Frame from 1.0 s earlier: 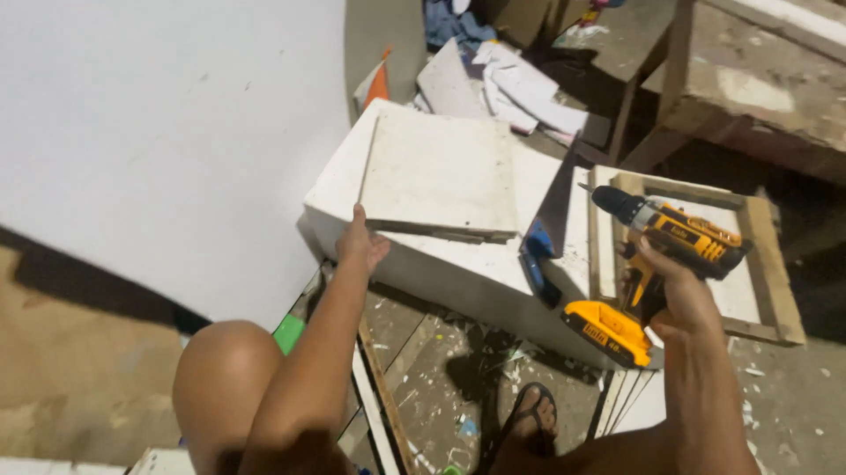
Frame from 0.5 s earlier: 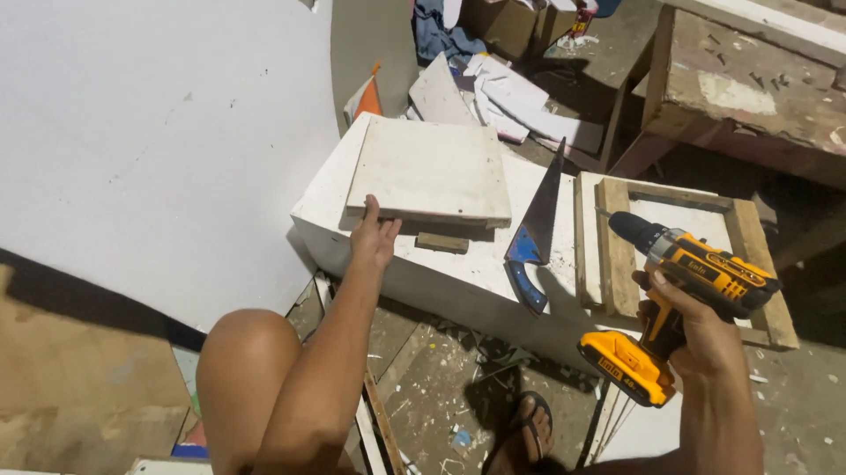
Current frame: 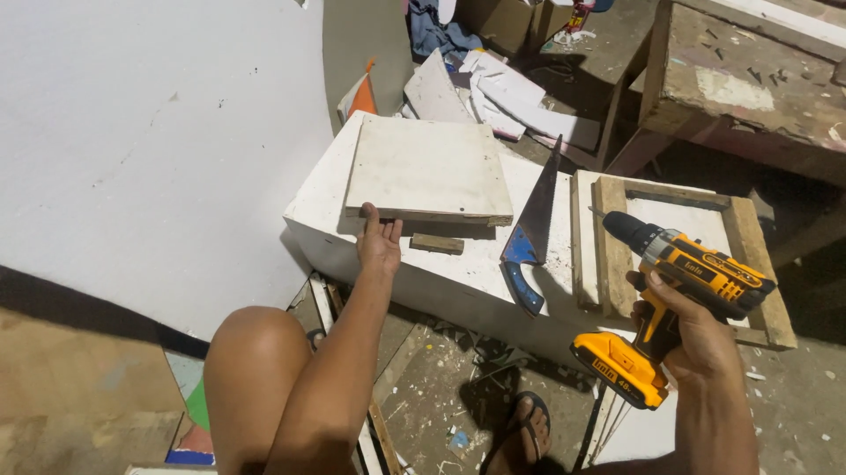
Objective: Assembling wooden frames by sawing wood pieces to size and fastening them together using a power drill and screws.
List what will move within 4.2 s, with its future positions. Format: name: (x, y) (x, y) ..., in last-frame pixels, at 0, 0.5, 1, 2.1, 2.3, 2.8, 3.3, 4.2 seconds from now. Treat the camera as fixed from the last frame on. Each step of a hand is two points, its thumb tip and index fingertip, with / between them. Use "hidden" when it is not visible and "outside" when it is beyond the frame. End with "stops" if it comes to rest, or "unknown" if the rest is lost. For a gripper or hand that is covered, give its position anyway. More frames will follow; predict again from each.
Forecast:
yellow and black cordless drill: (668, 298) (633, 303) (503, 321) (481, 309) (479, 309) (480, 311) (485, 315) (555, 326)
square white wooden panel: (428, 169) (433, 173) (436, 177) (437, 173) (434, 173) (436, 174) (435, 173) (441, 180)
left hand: (366, 207)/(379, 221) (383, 209)/(387, 224) (390, 214)/(394, 225) (392, 217)/(398, 231) (390, 213)/(398, 229) (393, 219)/(400, 238) (390, 231)/(388, 203) (450, 192)/(449, 176)
right hand: (657, 279)/(661, 266) (619, 289)/(621, 276) (491, 296)/(501, 309) (480, 291)/(479, 291) (476, 290)/(475, 289) (475, 289)/(475, 286) (482, 296)/(479, 298) (535, 311)/(539, 309)

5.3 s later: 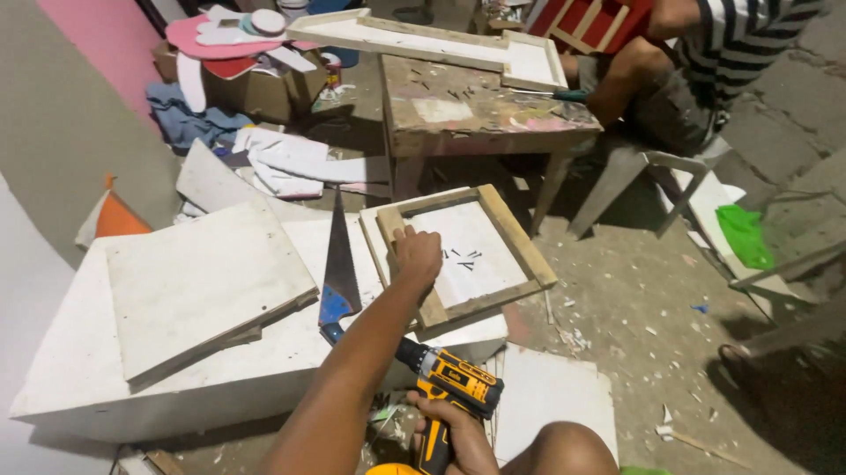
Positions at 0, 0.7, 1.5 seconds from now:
yellow and black cordless drill: (443, 406) (425, 423) (352, 410)
small black screw: hidden (226, 259) (179, 312)
left hand: (432, 248)/(428, 256) (230, 267)/(229, 258) (187, 315)/(191, 317)
right hand: (426, 408)/(412, 397) (406, 417)/(392, 412) (335, 404)/(330, 393)

